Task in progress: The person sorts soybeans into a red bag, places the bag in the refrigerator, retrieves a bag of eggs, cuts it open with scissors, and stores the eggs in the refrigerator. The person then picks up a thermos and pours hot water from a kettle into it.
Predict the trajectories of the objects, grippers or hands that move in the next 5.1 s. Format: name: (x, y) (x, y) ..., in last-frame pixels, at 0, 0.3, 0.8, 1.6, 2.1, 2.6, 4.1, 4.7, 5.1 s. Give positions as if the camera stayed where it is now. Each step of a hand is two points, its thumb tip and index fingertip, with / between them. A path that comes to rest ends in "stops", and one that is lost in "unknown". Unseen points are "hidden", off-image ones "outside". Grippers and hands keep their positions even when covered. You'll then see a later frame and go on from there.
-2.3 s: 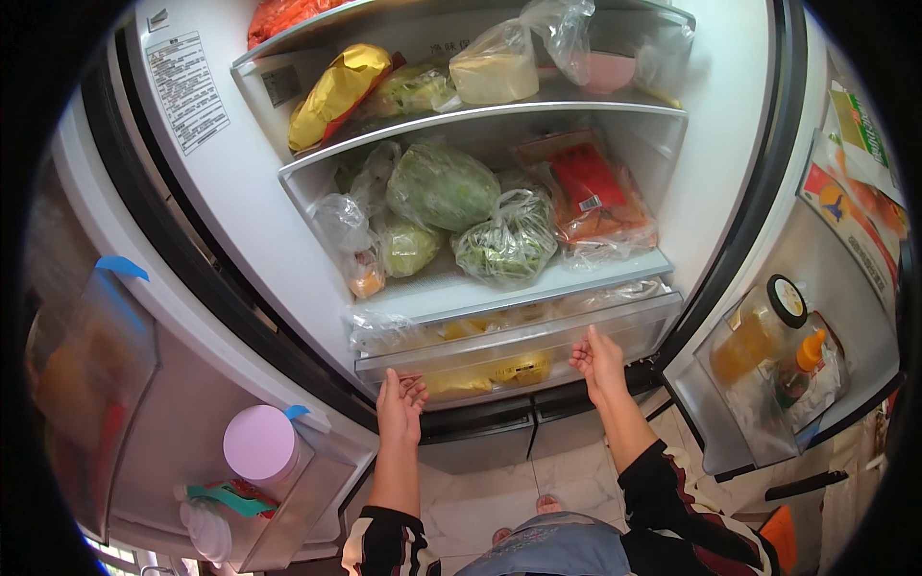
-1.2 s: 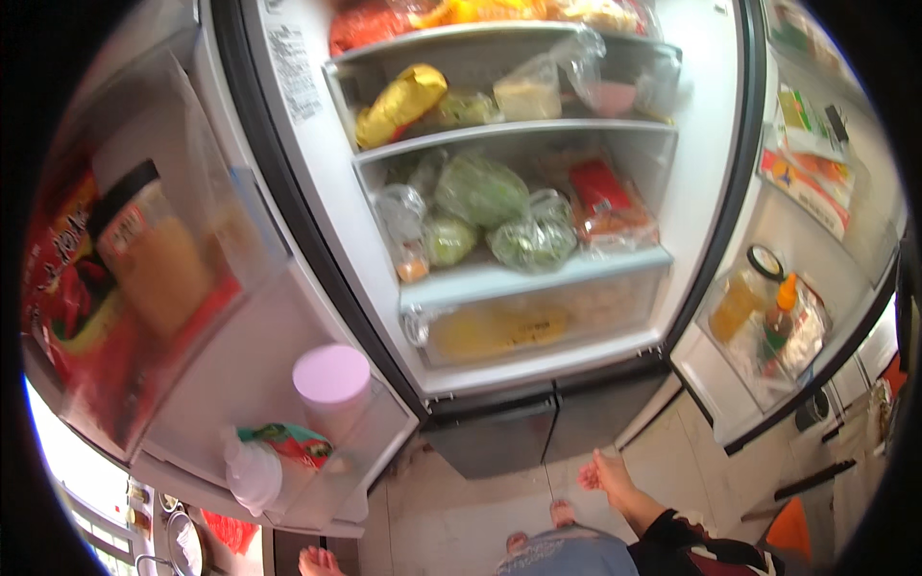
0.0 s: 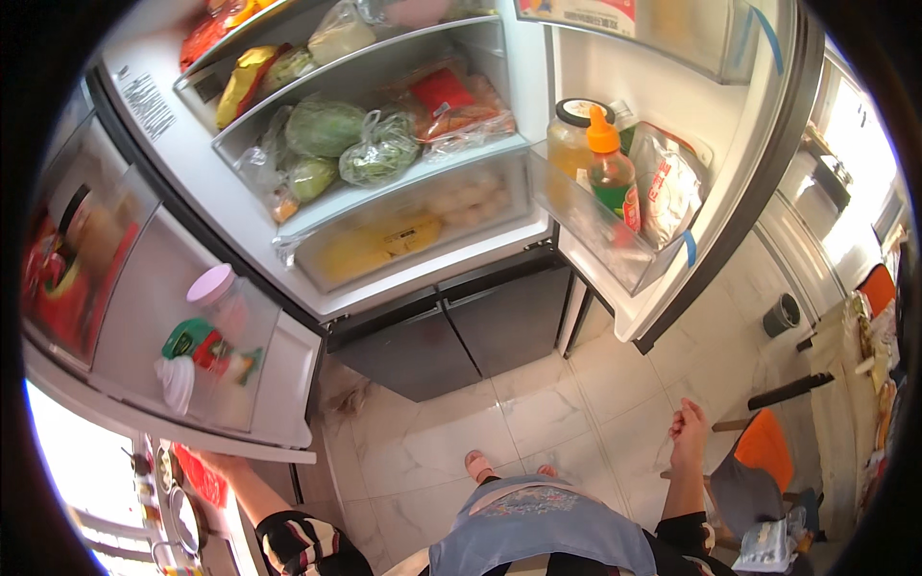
left-hinged refrigerator door: (130, 295) (115, 276) (177, 152) (255, 123) hidden hidden (489, 16) hidden hidden
right-hinged refrigerator door: (670, 94) (670, 94) (670, 94) (670, 94) (686, 46) (557, 110) (610, 97) hidden hidden
left hand: (185, 433)/(187, 417) (215, 448)/(217, 440) (328, 343)/(246, 336) (362, 241)/(315, 187) (394, 237)/(348, 200) (469, 395)/(467, 374) (611, 333)/(648, 371) (772, 366)/(769, 382) (805, 343)/(803, 358)
right hand: (685, 403)/(682, 400) (715, 355)/(712, 346) (736, 281)/(742, 265) (713, 268)/(727, 261) (714, 267)/(699, 259) (556, 302)/(595, 263) (658, 407)/(670, 407) (747, 456)/(748, 455) (789, 435)/(782, 438)

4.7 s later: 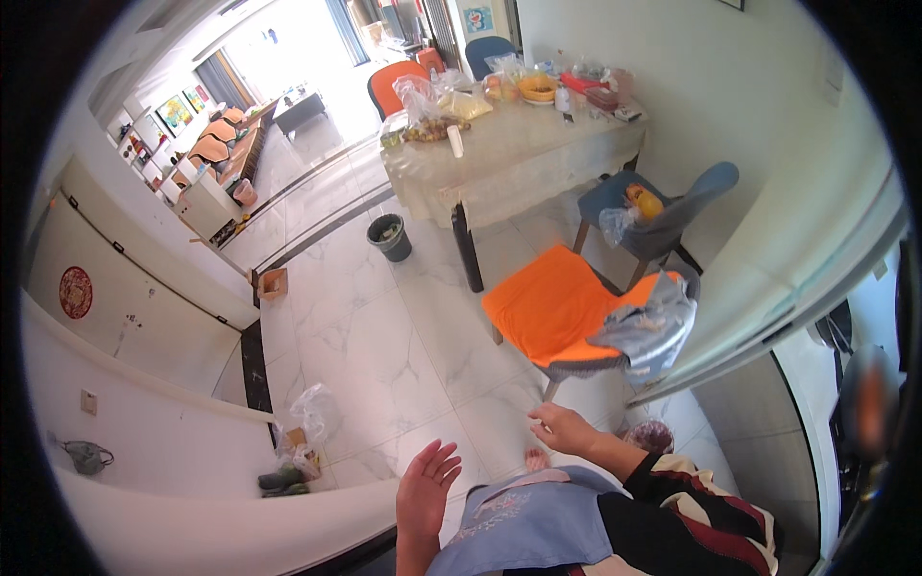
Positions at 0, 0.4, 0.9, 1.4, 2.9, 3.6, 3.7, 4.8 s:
pale lilac thermos: (563, 99) (563, 99) (563, 99) (563, 99) (558, 101) (482, 124) (476, 129) (486, 391)
small white cylindrical container: (455, 141) (455, 141) (455, 141) (455, 141) (485, 107) (470, 87) (470, 87) hidden
left hand: (417, 462)/(439, 444) (398, 331)/(420, 325) (345, 244)/(362, 245) (367, 203)/(372, 204) (493, 126)/(487, 122) (461, 148)/(464, 131) (456, 150)/(460, 131) (454, 406)/(502, 386)
right hand: (534, 429)/(533, 418) (517, 338)/(520, 345) (470, 248)/(472, 249) (518, 167)/(522, 166) (548, 100)/(560, 91) (471, 126)/(486, 109) (463, 130)/(479, 114) (449, 463)/(454, 463)

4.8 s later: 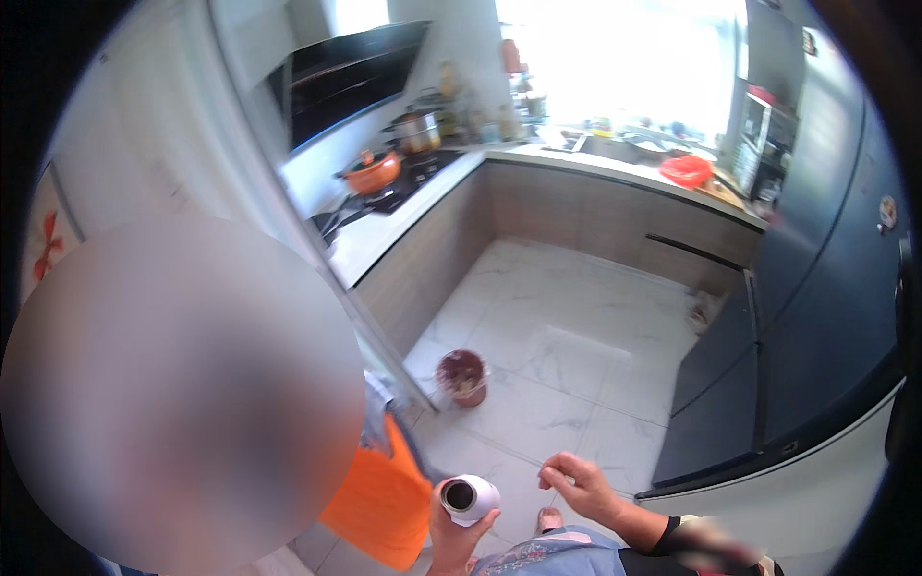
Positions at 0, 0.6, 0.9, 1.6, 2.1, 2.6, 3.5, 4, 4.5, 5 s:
pale lilac thermos: (470, 498) (529, 306) (529, 235) (611, 183) (650, 162) hidden hidden (695, 148) (690, 144) (651, 144)
stainless steel electric kettle: hidden (805, 106) (805, 106) (805, 106) (805, 106) (805, 106) (811, 106) (813, 98) (756, 107) (681, 126)
left hand: (498, 513)/(455, 484) (543, 328)/(520, 303) (541, 259)/(522, 236) (619, 202)/(604, 183) (653, 177)/(643, 160) (675, 154)/(669, 143) (699, 151)/(685, 137) (702, 160)/(685, 147) (696, 156)/(681, 146) (660, 155)/(643, 146)
right hand: (543, 476)/(543, 475) (763, 127)/(767, 78) (710, 133)/(728, 123) (757, 174)/(753, 171) (771, 153)/(768, 156) (796, 116)/(795, 119) (818, 99)/(820, 104) (823, 93)/(826, 100) unknown

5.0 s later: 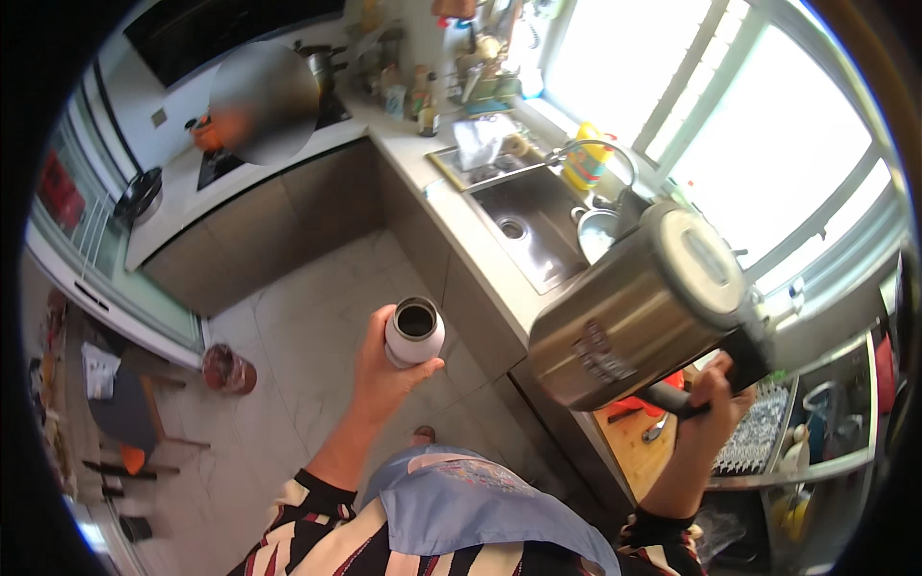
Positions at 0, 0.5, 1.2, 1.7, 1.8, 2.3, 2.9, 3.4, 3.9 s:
pale lilac thermos: (413, 331) (373, 322) (401, 329) (431, 333) (441, 334) (505, 346) (571, 351) (614, 353) hidden
stainless steel electric kettle: (641, 310) (490, 346) (501, 359) (526, 365) (535, 368) (597, 394) (807, 527) hidden hidden
left hand: (439, 363)/(405, 315) (393, 348)/(363, 300) (406, 356)/(387, 304) (431, 359)/(418, 309) (440, 360)/(428, 309) (507, 379)/(503, 320) (567, 383)/(578, 328) (615, 385)/(617, 328) (633, 392)/(630, 339)
right hand: (714, 368)/(714, 379) (555, 377)/(561, 352) (572, 382)/(582, 371) (598, 394)/(608, 378) (607, 399)/(617, 383) (652, 448)/(664, 440) outside unknown

